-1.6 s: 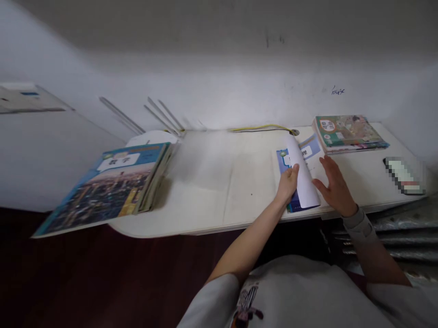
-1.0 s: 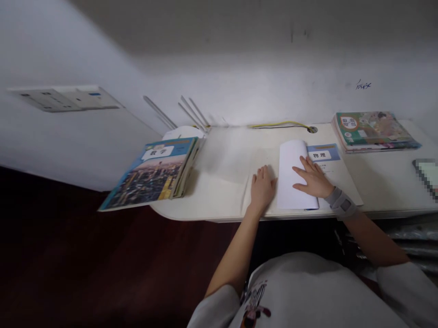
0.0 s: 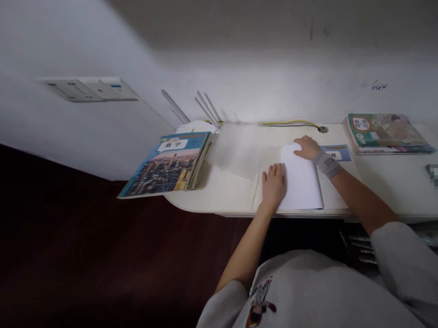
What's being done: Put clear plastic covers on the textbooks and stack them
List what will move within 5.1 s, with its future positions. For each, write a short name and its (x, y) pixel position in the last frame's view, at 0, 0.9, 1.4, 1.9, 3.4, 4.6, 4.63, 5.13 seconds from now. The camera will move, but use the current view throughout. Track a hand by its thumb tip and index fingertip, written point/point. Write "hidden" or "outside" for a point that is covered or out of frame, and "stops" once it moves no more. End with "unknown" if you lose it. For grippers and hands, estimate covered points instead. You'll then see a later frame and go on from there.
blue-purple physics textbook: (318, 177) (317, 178) (315, 178) (312, 178) (313, 179) (333, 173) (333, 173) (334, 177)
clear plastic book cover: (271, 169) (265, 177) (265, 177) (265, 177) (268, 178) (319, 153) (325, 156) (341, 174)
left hand: (282, 177)/(281, 164) (313, 208)/(312, 195) (303, 210)/(309, 197) (298, 210)/(303, 199) (259, 182)/(255, 188) (313, 158)/(305, 137) (317, 158)/(309, 138) (312, 152)/(307, 146)
right hand: (294, 151)/(294, 141) (300, 143)/(298, 136) (300, 159)/(301, 144) (298, 162)/(297, 148) (299, 202)/(308, 172) (317, 198)/(328, 173) (321, 196)/(333, 172) (360, 191)/(366, 180)

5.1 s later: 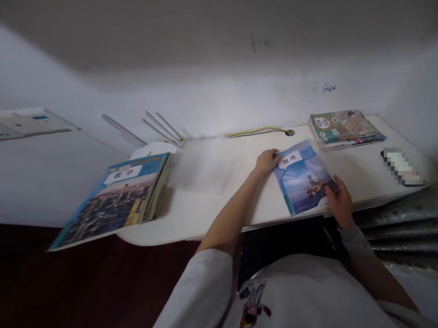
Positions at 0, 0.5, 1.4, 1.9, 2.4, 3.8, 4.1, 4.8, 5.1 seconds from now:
blue-purple physics textbook: (304, 178) (294, 190) (293, 190) (293, 184) (293, 184) (293, 182) (285, 185) (286, 184) (287, 182)
clear plastic book cover: (306, 175) (295, 185) (294, 185) (294, 181) (294, 181) (293, 178) (285, 181) stops
left hand: (280, 157)/(276, 151) (256, 189)/(253, 190) (255, 190)/(254, 190) (255, 190)/(254, 187) (321, 228)/(324, 209) (261, 154)/(263, 155) (249, 160)/(246, 157) (245, 198)/(244, 203) (246, 198)/(246, 202)
right hand: (326, 187)/(332, 175) (329, 155)/(319, 168) (306, 173)/(314, 175) (313, 162)/(318, 166) unknown

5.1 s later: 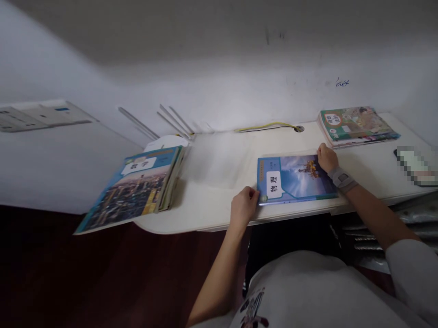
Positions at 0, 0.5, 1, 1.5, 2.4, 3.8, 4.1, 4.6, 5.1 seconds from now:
left hand: (256, 193)/(256, 196) (294, 188)/(287, 172) (263, 166)/(259, 167) (259, 159)/(260, 159) (291, 178)/(283, 165) (277, 171)/(272, 160) (265, 169)/(254, 160) (263, 159)/(261, 152) (262, 159)/(260, 160)
right hand: (319, 152)/(317, 152) (302, 170)/(301, 158) (322, 159)/(325, 156) (322, 150)/(319, 151) (296, 172)/(292, 162) (299, 170)/(297, 158) (303, 167)/(302, 155) (306, 159)/(304, 151) (312, 153)/(312, 154)

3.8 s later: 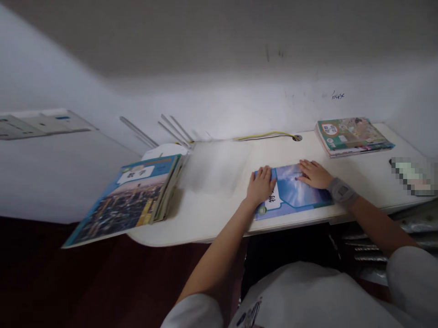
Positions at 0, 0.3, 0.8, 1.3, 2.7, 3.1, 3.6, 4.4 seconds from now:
left hand: (276, 180)/(271, 169) (264, 178)/(254, 169) (262, 169)/(260, 161) (262, 168)/(260, 169) (285, 175)/(285, 167) (277, 171)/(275, 168) (272, 165)/(266, 171) (258, 187)/(254, 184)
right hand: (298, 179)/(296, 167) (302, 176)/(300, 164) (304, 168)/(303, 160) (311, 162)/(311, 163) (288, 181)/(284, 167) (294, 178)/(290, 164) stops

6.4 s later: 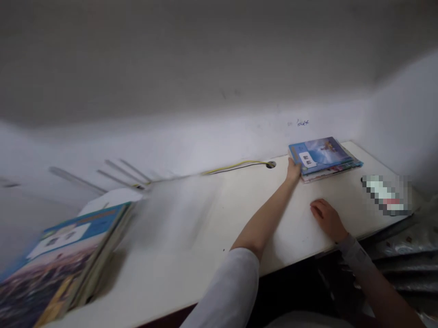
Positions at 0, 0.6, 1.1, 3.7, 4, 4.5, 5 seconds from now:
clear plastic book cover: (171, 214) (177, 221) (248, 205) (222, 236) (227, 260) (255, 227) (255, 227)
blue math textbook with cityscape: (55, 266) (55, 266) (55, 266) outside (25, 296) (206, 247) (203, 244)
left hand: (305, 164)/(299, 156) (194, 213)/(192, 208) (241, 223)/(243, 211) outside (115, 238)/(141, 215) (198, 237)/(204, 222) (192, 243)/(198, 233)
right hand: (313, 208)/(309, 209) (316, 211)/(314, 209) (244, 270)/(263, 228) (272, 252)/(273, 232) (270, 250)/(270, 231) (272, 248)/(268, 232) (273, 248)/(267, 233)

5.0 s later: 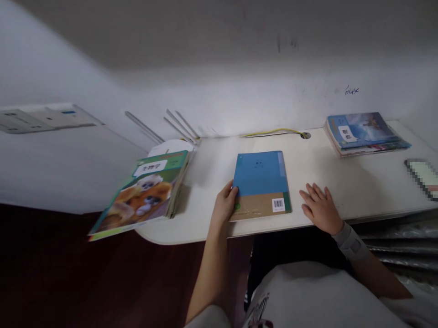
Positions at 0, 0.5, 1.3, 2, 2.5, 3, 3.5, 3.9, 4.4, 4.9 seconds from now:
clear plastic book cover: (296, 182) (296, 182) (322, 172) (333, 174) (335, 174) (334, 173) (334, 172) (335, 170) (334, 168) (333, 165)
blue math textbook with cityscape: (261, 185) (263, 186) (275, 184) (280, 184) stops
left hand: (239, 188)/(241, 182) (241, 195)/(238, 189) (308, 202)/(314, 191) (320, 202)/(323, 192) (324, 206)/(327, 196) (309, 171)/(311, 162) (295, 149)/(293, 150) (299, 152)/(299, 151) (301, 151)/(301, 152) (308, 154)/(302, 152)
right hand: (305, 205)/(300, 193) (306, 205)/(300, 193) (325, 199)/(324, 186) (329, 195)/(326, 183) (330, 195)/(326, 182) (327, 199)/(324, 190) (326, 200)/(322, 190) (326, 201)/(321, 189) (322, 203)/(320, 192) (317, 185)/(318, 174)

